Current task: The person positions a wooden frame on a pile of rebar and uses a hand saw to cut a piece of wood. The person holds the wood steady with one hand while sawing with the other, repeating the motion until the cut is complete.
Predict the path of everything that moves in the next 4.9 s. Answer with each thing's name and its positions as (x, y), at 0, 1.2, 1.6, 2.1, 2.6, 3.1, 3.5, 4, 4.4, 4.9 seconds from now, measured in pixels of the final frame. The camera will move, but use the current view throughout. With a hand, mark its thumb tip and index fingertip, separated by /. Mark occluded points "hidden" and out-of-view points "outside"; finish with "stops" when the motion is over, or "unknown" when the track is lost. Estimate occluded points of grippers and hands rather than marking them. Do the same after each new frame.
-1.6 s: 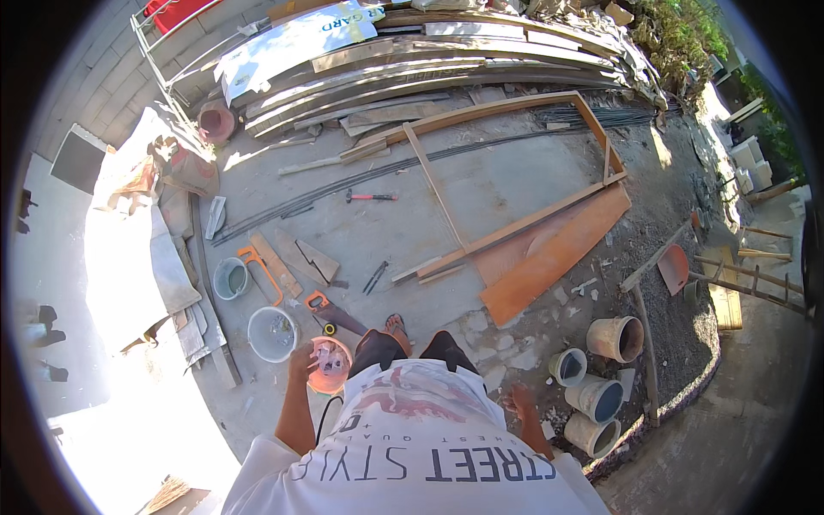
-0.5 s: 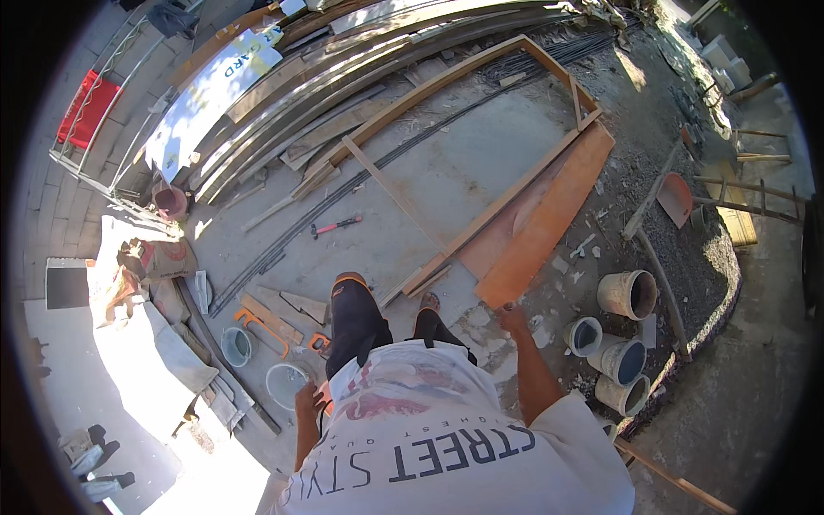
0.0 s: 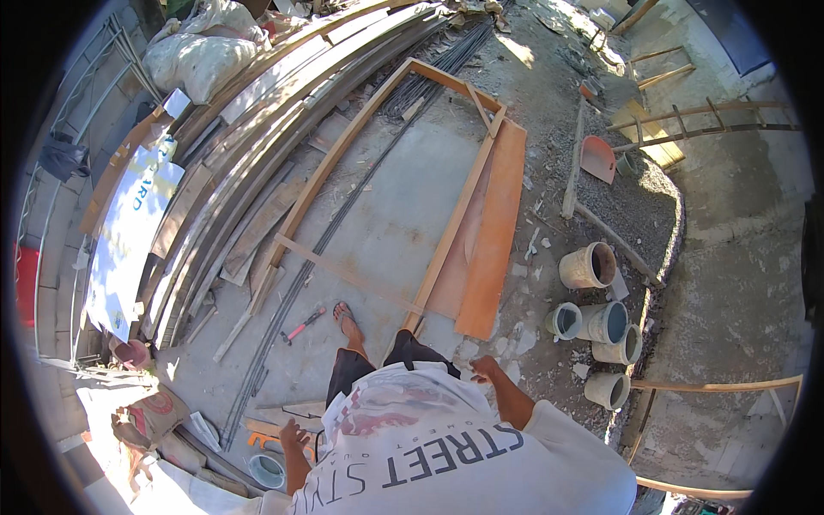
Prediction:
left hand: (288, 418)/(291, 420) (263, 311)/(266, 319) (279, 240)/(277, 250) (289, 221)/(287, 232) (290, 171)/(287, 184) (289, 177)/(289, 186) (323, 173)/(326, 186) (364, 174)/(373, 183) (370, 165)/(375, 173) (367, 169)/(370, 177)
right hand: (463, 360)/(465, 359) (427, 250)/(429, 255) (472, 200)/(472, 207) (459, 270)/(457, 276) (466, 166)/(468, 177) (457, 173)/(458, 185) (465, 129)/(466, 138) (473, 121)/(475, 130) (457, 97)/(458, 106) (460, 104)/(462, 113)

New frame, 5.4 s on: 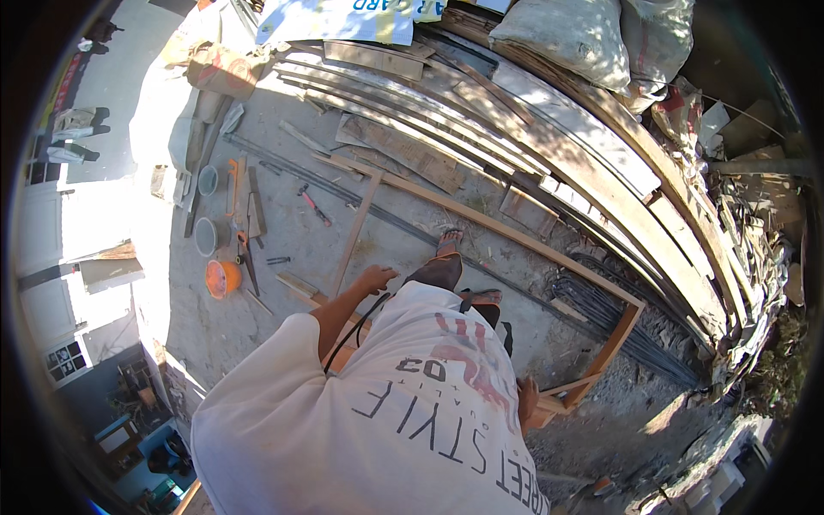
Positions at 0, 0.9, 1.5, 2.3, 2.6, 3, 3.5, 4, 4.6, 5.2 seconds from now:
left hand: (397, 276)/(396, 273) (386, 218)/(380, 221) (403, 194)/(395, 193) (399, 218)/(392, 222) (393, 268)/(383, 258) (393, 338)/(399, 343) (346, 342)/(352, 343) (311, 351)/(326, 347) (259, 238)/(276, 245) (239, 216)/(254, 225)
right hand: (531, 380)/(529, 378) (484, 367)/(481, 367) (467, 362)/(464, 361) (474, 372)/(469, 374) (494, 387)/(493, 384) (584, 342)/(582, 343) (458, 250)/(467, 246) (390, 203)/(401, 196) (249, 206)/(258, 193) (262, 236)/(256, 232)

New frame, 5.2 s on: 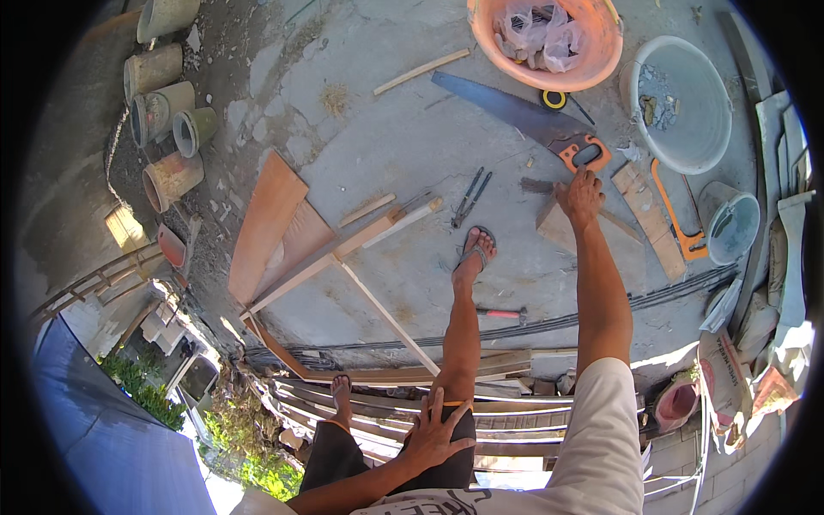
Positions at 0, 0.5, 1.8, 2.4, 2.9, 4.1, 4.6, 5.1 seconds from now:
hand saw with orange handle: (530, 120) (531, 121) hidden (246, 353) (219, 336) (200, 327) (203, 339) (216, 347)
left hand: (474, 443)/(468, 404) (484, 441)/(477, 402) (308, 398)/(316, 391) (340, 423)/(351, 415) (353, 405)/(367, 400) (291, 395)/(301, 390) (279, 393)/(287, 386) (264, 373)/(267, 364)
right hand: (560, 188)/(583, 174) (584, 183)/(591, 169) (390, 398)/(397, 407) (234, 353)/(237, 363) (210, 346)/(208, 346) (195, 342)/(192, 344) (196, 356)/(196, 355) (208, 361)/(205, 356)

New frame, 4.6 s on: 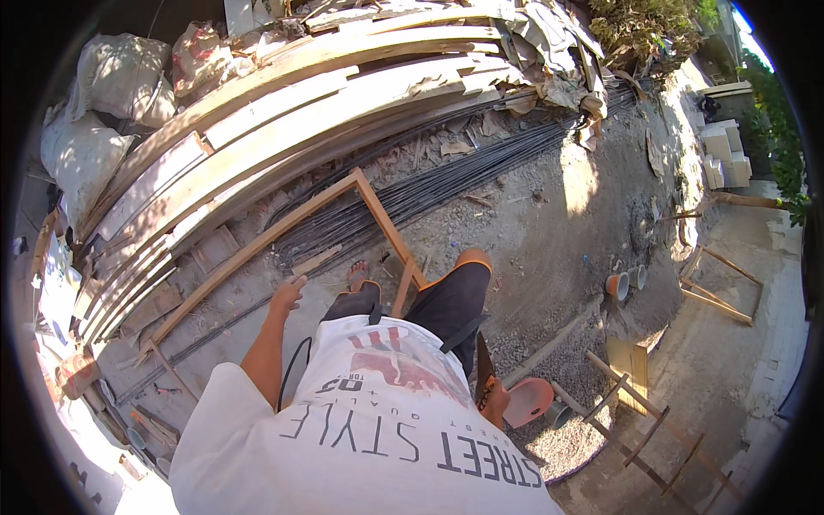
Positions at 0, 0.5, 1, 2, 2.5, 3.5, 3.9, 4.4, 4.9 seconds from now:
hand saw with orange handle: (484, 367) (536, 271) (535, 166) (424, 129) (440, 123) (379, 146) (380, 144) (386, 159) (390, 168)
left hand: (304, 279)/(298, 277) (335, 316)/(330, 323) (397, 294)/(388, 302) (525, 272)/(523, 282) (498, 229)/(494, 238) (410, 259)/(393, 252) (402, 271)/(383, 268) (421, 281)/(416, 273) (361, 218)/(359, 228)
right hand: (498, 378)/(488, 386) (556, 278)/(556, 290) (562, 181)/(565, 182) (458, 122)/(459, 119) (471, 117)/(473, 115) (413, 134)/(416, 138) (418, 133)/(420, 138) (425, 147)/(426, 150) (422, 157)/(420, 157)

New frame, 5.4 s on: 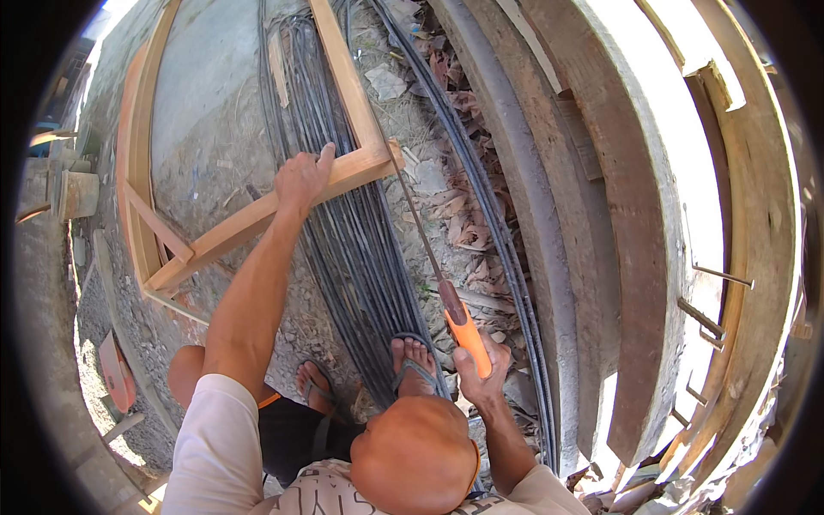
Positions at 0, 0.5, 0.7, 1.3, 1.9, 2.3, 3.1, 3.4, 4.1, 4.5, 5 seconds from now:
hand saw with orange handle: (427, 251) (410, 189) (438, 267) (432, 266) (413, 244) (433, 286) (405, 193) (432, 285) (396, 149) (399, 147) (401, 169)
rectangular wooden frame: (234, 103) (247, 110) (245, 110) (242, 105) (222, 104) (233, 108) (242, 99) (236, 107) (242, 77) (244, 87) (234, 82)
left hand: (332, 146)/(317, 167) (334, 149)/(322, 168) (333, 152)/(321, 171) (330, 149)/(318, 168) (325, 149)/(309, 167) (327, 149)/(316, 168) (329, 146)/(315, 167) (328, 150)/(313, 174) (338, 153)/(325, 176) (346, 158)/(331, 184) (361, 178)/(335, 163)
right hand: (451, 351)/(461, 343) (438, 284)/(441, 288) (467, 365)/(465, 346) (445, 348)/(446, 334) (432, 327)/(432, 314) (451, 366)/(450, 349) (419, 266)/(426, 276) (445, 356)/(445, 342) (422, 235)/(426, 238) (432, 241)/(428, 236) (436, 252)/(433, 255)

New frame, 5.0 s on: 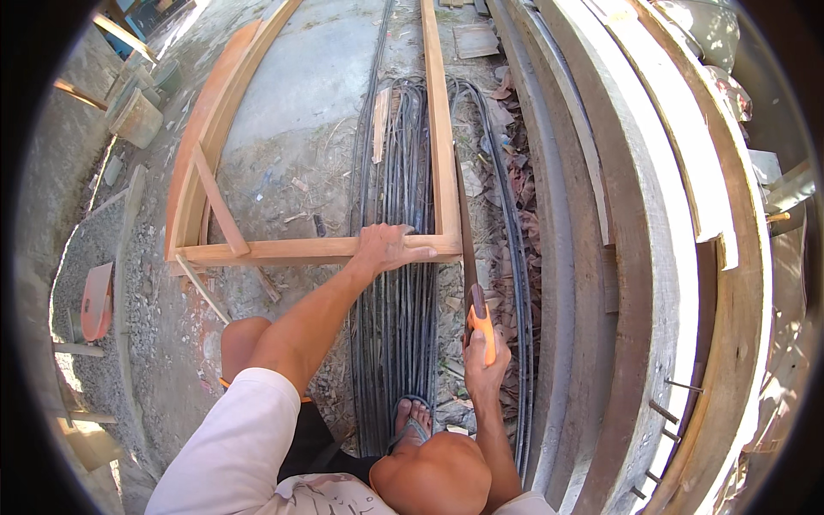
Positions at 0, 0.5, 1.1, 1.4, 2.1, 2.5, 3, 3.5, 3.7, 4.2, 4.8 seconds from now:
hand saw with orange handle: (469, 264) (469, 248) (465, 268) (472, 314) (474, 251) (481, 241) (486, 238) (484, 233) (484, 252) (476, 318) (474, 347)
rectangular wooden frame: (328, 109) (333, 107) (328, 114) (337, 110) (320, 118) (312, 136) (303, 148) (301, 134) (298, 117) (313, 112) (322, 120)
left hand: (430, 257)/(407, 233) (424, 267)/(403, 241) (420, 265)/(401, 241) (429, 267)/(408, 243) (428, 266)/(406, 245) (436, 268)/(417, 251) (437, 264)/(434, 254) (437, 265)/(425, 251) (429, 263)/(411, 246) (426, 263)/(404, 241) (428, 266)/(404, 244)
right hand: (476, 339)/(470, 341) (473, 323)/(470, 330) (472, 347)/(465, 346) (479, 395)/(475, 381) (480, 315)/(471, 316) (496, 319)/(488, 325) (504, 319)/(496, 318) (497, 316)/(485, 323) (481, 313)/(482, 310) (454, 360)/(461, 348) (468, 396)/(467, 385)

